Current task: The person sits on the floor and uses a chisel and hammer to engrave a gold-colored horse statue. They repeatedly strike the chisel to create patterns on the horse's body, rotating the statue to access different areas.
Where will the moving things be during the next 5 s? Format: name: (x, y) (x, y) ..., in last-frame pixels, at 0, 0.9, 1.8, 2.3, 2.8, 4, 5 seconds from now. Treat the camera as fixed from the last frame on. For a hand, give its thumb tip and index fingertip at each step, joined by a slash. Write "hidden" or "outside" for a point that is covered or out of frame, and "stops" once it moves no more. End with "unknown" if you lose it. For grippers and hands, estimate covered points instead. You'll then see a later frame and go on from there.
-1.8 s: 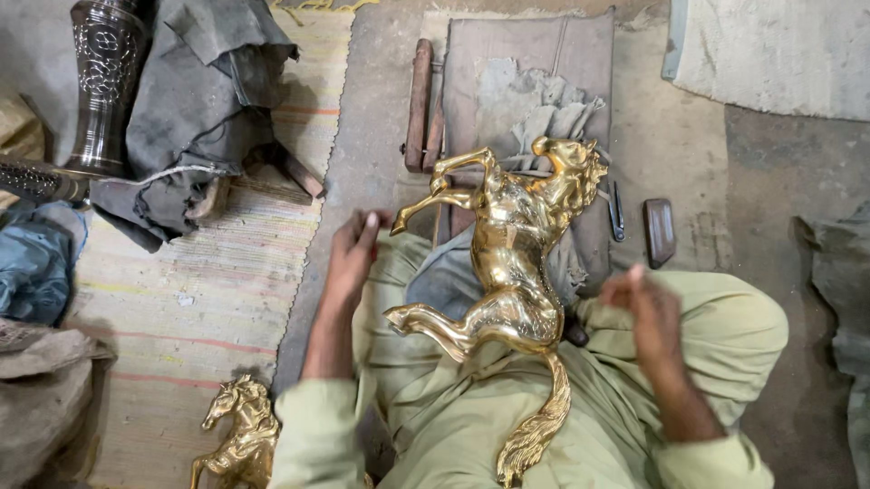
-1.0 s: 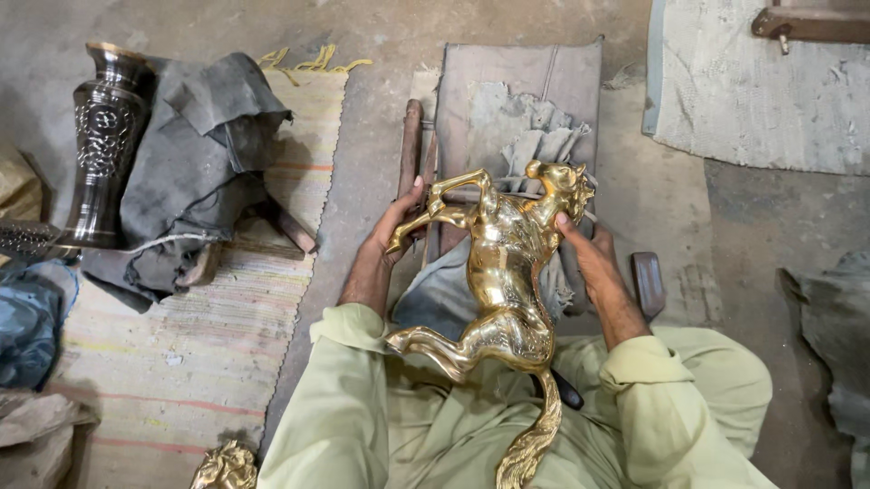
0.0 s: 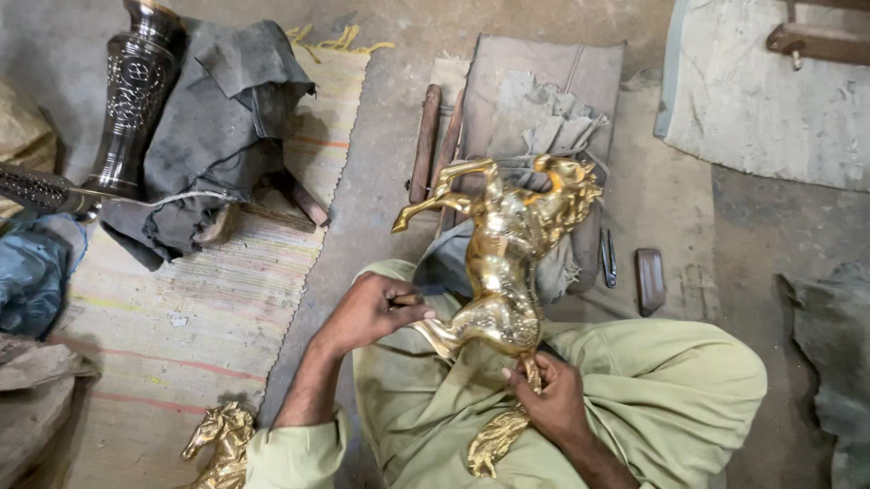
gold rearing horse statue: (500, 265) (489, 271) (487, 291) (492, 301) (493, 310) stops
dark wooden striking stick: (583, 371) (583, 371) (619, 358) (652, 323) (627, 242) (660, 220) (691, 265)
small thin chisel: hidden hidden (462, 270) (473, 270) (471, 275) (492, 265) (525, 265)
left hand: (427, 316)/(409, 312) (414, 331)/(387, 305) (475, 281)/(464, 254) (489, 278)/(477, 263) (490, 278)/(473, 262) (501, 282)/(489, 257) (524, 284)/(531, 250)
right hand: (504, 369)/(510, 364) (497, 388)/(496, 367) (587, 336)/(583, 334) (631, 353)/(615, 332) (569, 265)/(584, 225) (630, 244)/(617, 204) (654, 285)/(640, 239)

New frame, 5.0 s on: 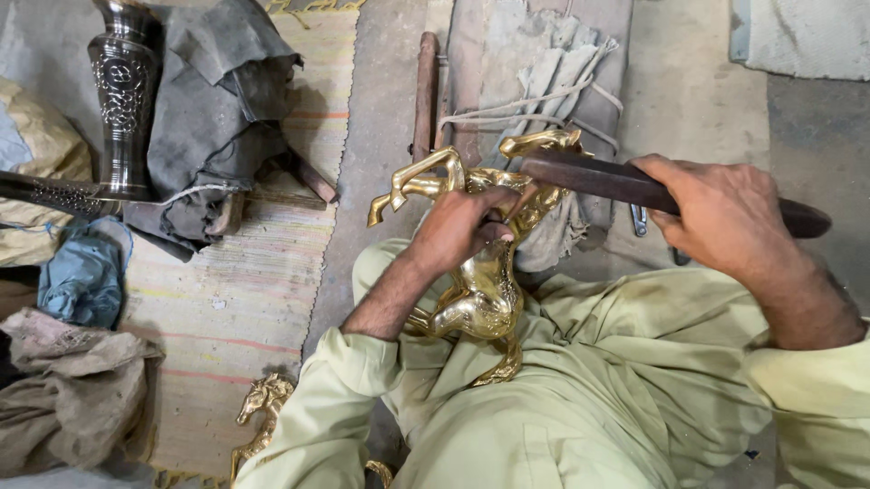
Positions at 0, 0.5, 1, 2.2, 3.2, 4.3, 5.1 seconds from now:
dark wooden striking stick: (673, 194) (667, 215) (645, 234) (602, 140) (620, 204) (599, 133) (604, 135)
small thin chisel: (511, 215) (520, 226) (519, 219) (470, 210) (471, 195) (459, 204) (460, 217)
left hand: (512, 235)/(516, 198) (511, 244)/(528, 207) (505, 246)/(520, 212) (481, 226)/(463, 213) (489, 218)/(473, 188) (464, 222)/(452, 203) (468, 230)/(454, 212)
right hand: (661, 215)/(641, 166) (642, 235)/(664, 208) (637, 252)/(641, 218) (604, 164)/(572, 128) (592, 237)/(616, 214) (588, 156)/(552, 110) (584, 159)/(545, 123)

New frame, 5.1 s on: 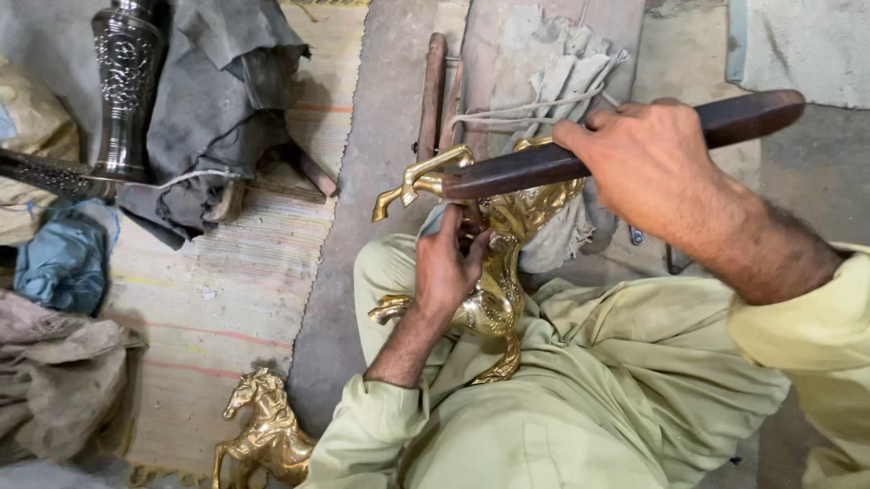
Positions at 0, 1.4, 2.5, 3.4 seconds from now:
dark wooden striking stick: (625, 145) (680, 204) (651, 245) (658, 223)
small thin chisel: (474, 220) (522, 217) (528, 226) (527, 228)
left hand: (481, 233)/(469, 215) (518, 237)/(521, 209) (519, 248)/(529, 215) (519, 250)/(528, 214)
right hand: (604, 168)/(569, 131) (666, 225)/(658, 184) (637, 260)/(643, 231) (639, 239)/(655, 212)

